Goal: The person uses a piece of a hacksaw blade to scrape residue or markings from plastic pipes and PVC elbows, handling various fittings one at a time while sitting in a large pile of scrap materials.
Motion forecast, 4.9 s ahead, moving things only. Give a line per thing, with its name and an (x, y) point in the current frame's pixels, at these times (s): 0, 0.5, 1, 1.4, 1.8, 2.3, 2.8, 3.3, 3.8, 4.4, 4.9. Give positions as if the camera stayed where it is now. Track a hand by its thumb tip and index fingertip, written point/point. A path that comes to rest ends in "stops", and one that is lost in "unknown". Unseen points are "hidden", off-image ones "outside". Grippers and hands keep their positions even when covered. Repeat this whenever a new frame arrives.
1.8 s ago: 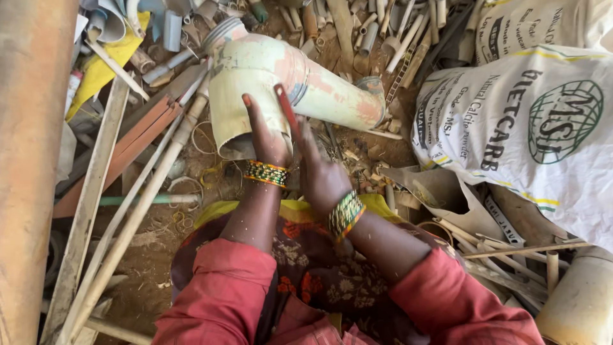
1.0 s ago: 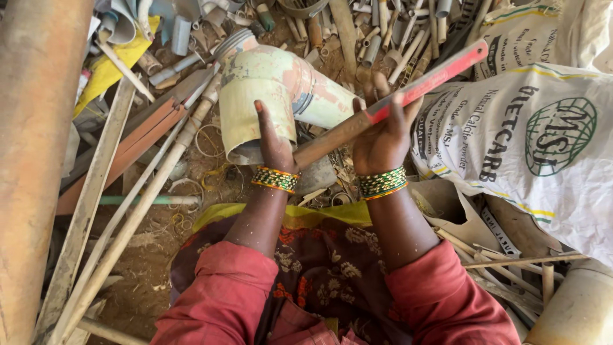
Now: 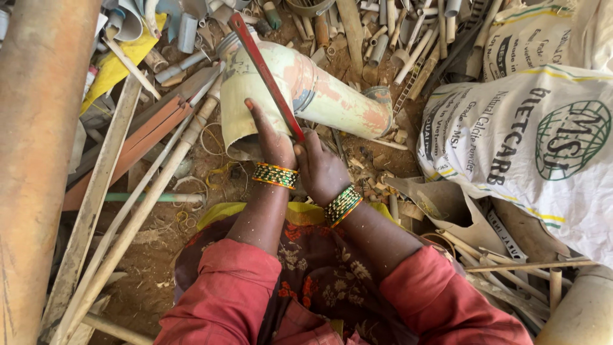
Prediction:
pale green PVC elbow pipe assembly: (296, 80) (298, 79) (298, 85) (300, 84) (298, 92) (297, 92) (293, 92) (292, 93) (298, 93) (294, 91) (298, 94)
red hacksaw blade: (279, 99) (282, 96) (300, 102) (330, 90) (307, 97) (306, 96) (299, 99) (323, 111) (319, 110) (321, 113) (354, 119)
left hand: (247, 107)/(265, 94) (252, 107)/(272, 95) (262, 111)/(272, 93) (259, 112)/(274, 97) (254, 117)/(271, 102) (256, 120)/(266, 108) (259, 117)/(272, 106) (259, 116)/(268, 106) (258, 117)/(269, 107) (257, 114)/(265, 104) (277, 119)/(272, 115)
right hand: (298, 147)/(306, 134) (300, 142)/(309, 131) (305, 140)/(312, 131) (329, 128)/(335, 117) (308, 129)/(316, 116) (307, 131)/(314, 128) (303, 132)/(311, 127) (314, 145)/(326, 122) (312, 148)/(326, 129) (315, 144)/(320, 136) (341, 134)/(341, 134)

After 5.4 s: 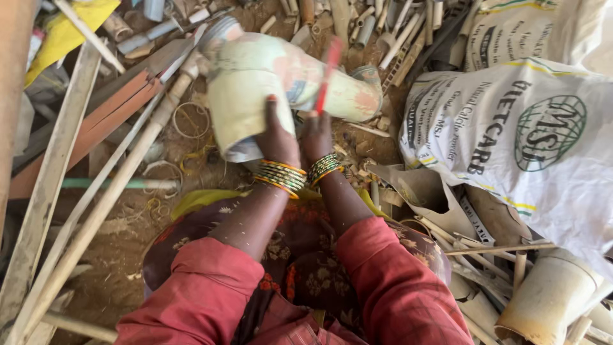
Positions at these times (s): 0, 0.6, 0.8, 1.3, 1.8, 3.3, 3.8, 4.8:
red hacksaw blade: (324, 90) (329, 93) (314, 91) (339, 100) (303, 93) (309, 87) (308, 83) (301, 88)
left hand: (273, 105)/(269, 104) (267, 107)/(260, 103) (260, 103)/(259, 101) (270, 107)/(262, 103) (254, 93)/(256, 92) (264, 91)/(264, 86) (262, 90)/(262, 86) (259, 94)/(260, 94)
right hand: (307, 123)/(306, 120) (314, 113)/(311, 120) (308, 121)/(310, 120) (315, 121)/(314, 115) (292, 116)/(295, 115) (308, 111)/(293, 120) (292, 119)/(303, 111) (289, 119)/(302, 113)

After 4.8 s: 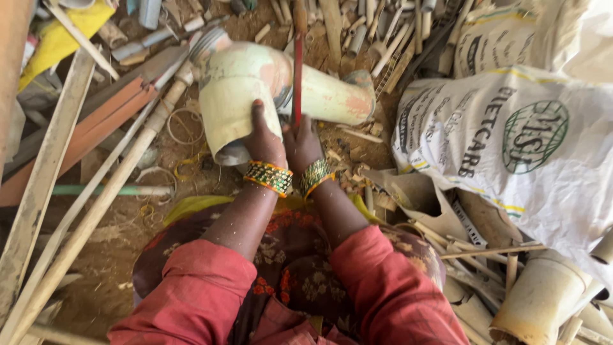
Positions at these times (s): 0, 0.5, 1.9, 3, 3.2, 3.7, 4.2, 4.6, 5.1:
pale green PVC elbow pipe assembly: (279, 78) (280, 80) (285, 77) (280, 85) (289, 86) (266, 74) (270, 72) (273, 68) (277, 65)
red hacksaw blade: (297, 97) (298, 95) (314, 86) (292, 100) (308, 100) (287, 90) (280, 77) (274, 69) (278, 65)
left hand: (257, 101)/(258, 103) (261, 103)/(265, 106) (289, 116)/(285, 119) (269, 107)/(284, 111) (280, 114)/(293, 119) (218, 97)/(230, 94) (222, 98)/(234, 90) (233, 97)/(251, 84) (235, 102)/(247, 93)
right hand: (285, 127)/(298, 121) (290, 132)/(299, 126) (306, 102)/(315, 105) (291, 134)/(296, 125) (298, 127)/(302, 125) (291, 120)/(290, 118) (282, 103)/(284, 102) (278, 102)/(283, 101) (284, 97)/(288, 95)

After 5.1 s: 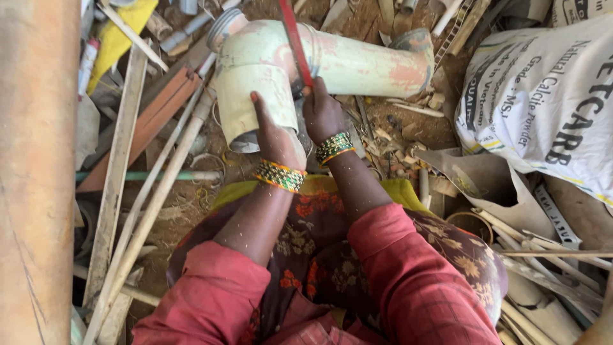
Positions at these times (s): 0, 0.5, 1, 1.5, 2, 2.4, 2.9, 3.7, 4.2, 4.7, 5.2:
pale green PVC elbow pipe assembly: (296, 59) (290, 68) (294, 73) (290, 67) (283, 67) (290, 66) (284, 71) (284, 73) (282, 74) (284, 76) (288, 79)
red hacksaw blade: (300, 58) (277, 84) (292, 79) (273, 78) (274, 86) (290, 69) (295, 84) (275, 61) (292, 64) (320, 86) (344, 94)
left hand: (253, 106)/(269, 92) (243, 103)/(260, 90) (244, 108)/(261, 93) (230, 103)/(247, 89) (232, 108)/(255, 93) (255, 103)/(274, 94) (256, 105)/(278, 102) (245, 109)/(264, 108) (245, 109)/(265, 108) (254, 109)/(260, 107) (252, 112)/(261, 107)
right hand: (308, 92)/(313, 89) (299, 115)/(298, 114) (303, 111)/(304, 114) (298, 108)/(301, 99) (291, 114)/(294, 110) (301, 100)/(299, 99) (302, 110)/(306, 115) (296, 92)/(295, 80) (311, 93)/(316, 84) (323, 121)/(329, 113) (336, 120)/(341, 113)

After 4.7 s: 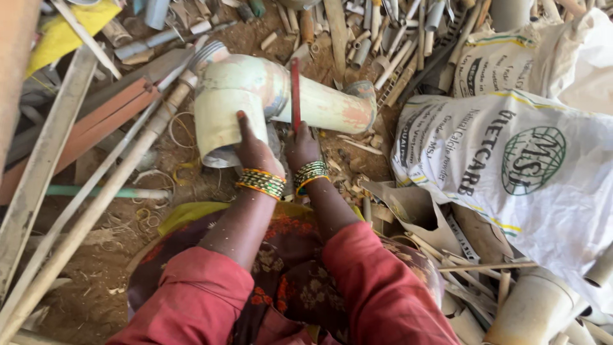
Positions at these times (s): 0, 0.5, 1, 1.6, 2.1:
pale green PVC elbow pipe assembly: (272, 90) (275, 94) (281, 92) (300, 127) (311, 175)
red hacksaw blade: (296, 105) (318, 116) (337, 117) (467, 131) (458, 174)
left hand: (240, 117)/(242, 117) (238, 119)/(243, 117) (251, 123)/(250, 124) (292, 181)/(296, 178) (330, 236)/(331, 222)
right hand: (296, 139)/(302, 132) (309, 139)/(313, 133) (326, 140)/(329, 140) (449, 139)/(444, 136) (441, 187)/(436, 182)

